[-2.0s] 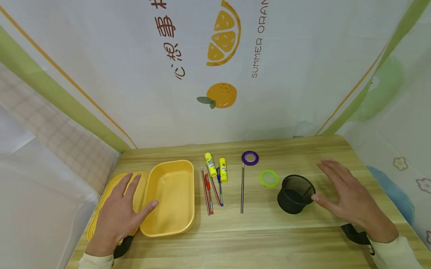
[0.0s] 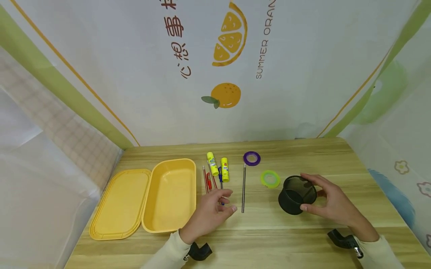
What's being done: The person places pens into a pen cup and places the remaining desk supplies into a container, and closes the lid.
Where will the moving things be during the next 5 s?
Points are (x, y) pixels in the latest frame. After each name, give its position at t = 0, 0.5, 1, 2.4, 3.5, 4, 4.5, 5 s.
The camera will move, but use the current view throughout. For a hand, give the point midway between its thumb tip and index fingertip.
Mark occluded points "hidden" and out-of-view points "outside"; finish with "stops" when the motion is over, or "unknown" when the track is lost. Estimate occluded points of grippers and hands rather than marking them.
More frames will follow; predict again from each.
black pencil with white eraser: (244, 188) (244, 188) (244, 188) (245, 182) (264, 163) (279, 161) (284, 168) (284, 172)
left hand: (232, 200) (240, 198) (243, 196) (243, 188) (265, 169) (279, 167) (286, 173) (286, 174)

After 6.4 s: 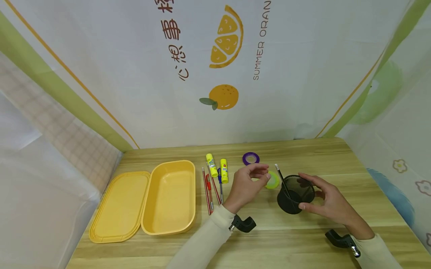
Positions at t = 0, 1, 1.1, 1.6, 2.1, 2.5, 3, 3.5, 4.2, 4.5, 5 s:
blue capped pen: (221, 186) (221, 186) (221, 186) (221, 186) (219, 185) (220, 186) (220, 187) (221, 188) (223, 184) (225, 181) (228, 175)
left hand: (267, 172) (233, 175) (229, 176) (222, 180) (220, 182) (221, 182) (220, 182) (220, 182) (220, 179) (222, 175) (226, 170)

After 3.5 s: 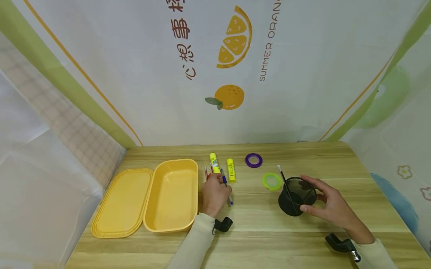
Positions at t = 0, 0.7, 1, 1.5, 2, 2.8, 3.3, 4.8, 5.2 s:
blue capped pen: (227, 187) (228, 184) (230, 180) (234, 175) (243, 169) (265, 168) (278, 170) (287, 183) (292, 189)
left hand: (223, 182) (223, 179) (225, 175) (229, 170) (239, 164) (262, 162) (275, 165) (283, 175) (282, 176)

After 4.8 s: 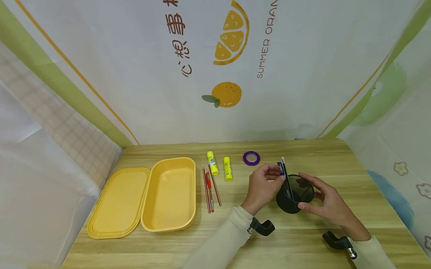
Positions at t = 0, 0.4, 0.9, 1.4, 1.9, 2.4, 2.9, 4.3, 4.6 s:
red striped pencil: (214, 185) (214, 185) (214, 185) (214, 185) (214, 185) (214, 185) hidden (223, 186) (224, 185)
left hand: (281, 173) (280, 174) (280, 174) (266, 168) (250, 164) (234, 163) (220, 166) (219, 180) (221, 180)

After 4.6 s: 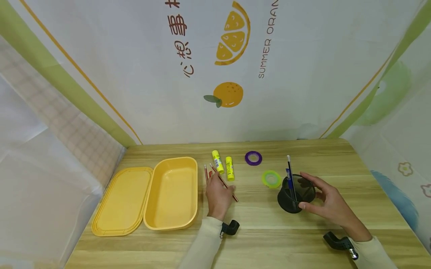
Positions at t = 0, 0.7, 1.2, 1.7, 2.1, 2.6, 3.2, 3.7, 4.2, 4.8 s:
red striped pencil: (224, 183) (226, 184) (226, 183) (227, 181) (226, 176) (235, 172) (243, 167) (252, 162) (269, 161) (280, 167)
left hand: (223, 179) (224, 181) (223, 179) (224, 179) (224, 175) (233, 170) (241, 166) (252, 162) (267, 161) (280, 168)

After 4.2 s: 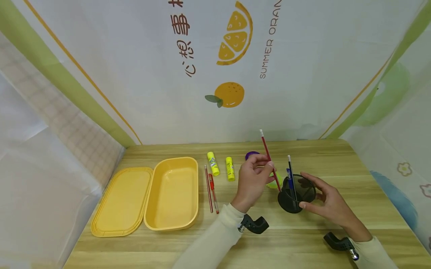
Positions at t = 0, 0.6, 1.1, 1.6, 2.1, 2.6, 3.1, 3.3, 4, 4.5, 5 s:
red striped pencil: (271, 161) (281, 167) (283, 174) (286, 184) stops
left hand: (269, 161) (281, 168) (282, 173) (282, 174) (277, 171) (261, 167) (250, 165) (246, 167) (226, 173) (216, 177) (217, 180)

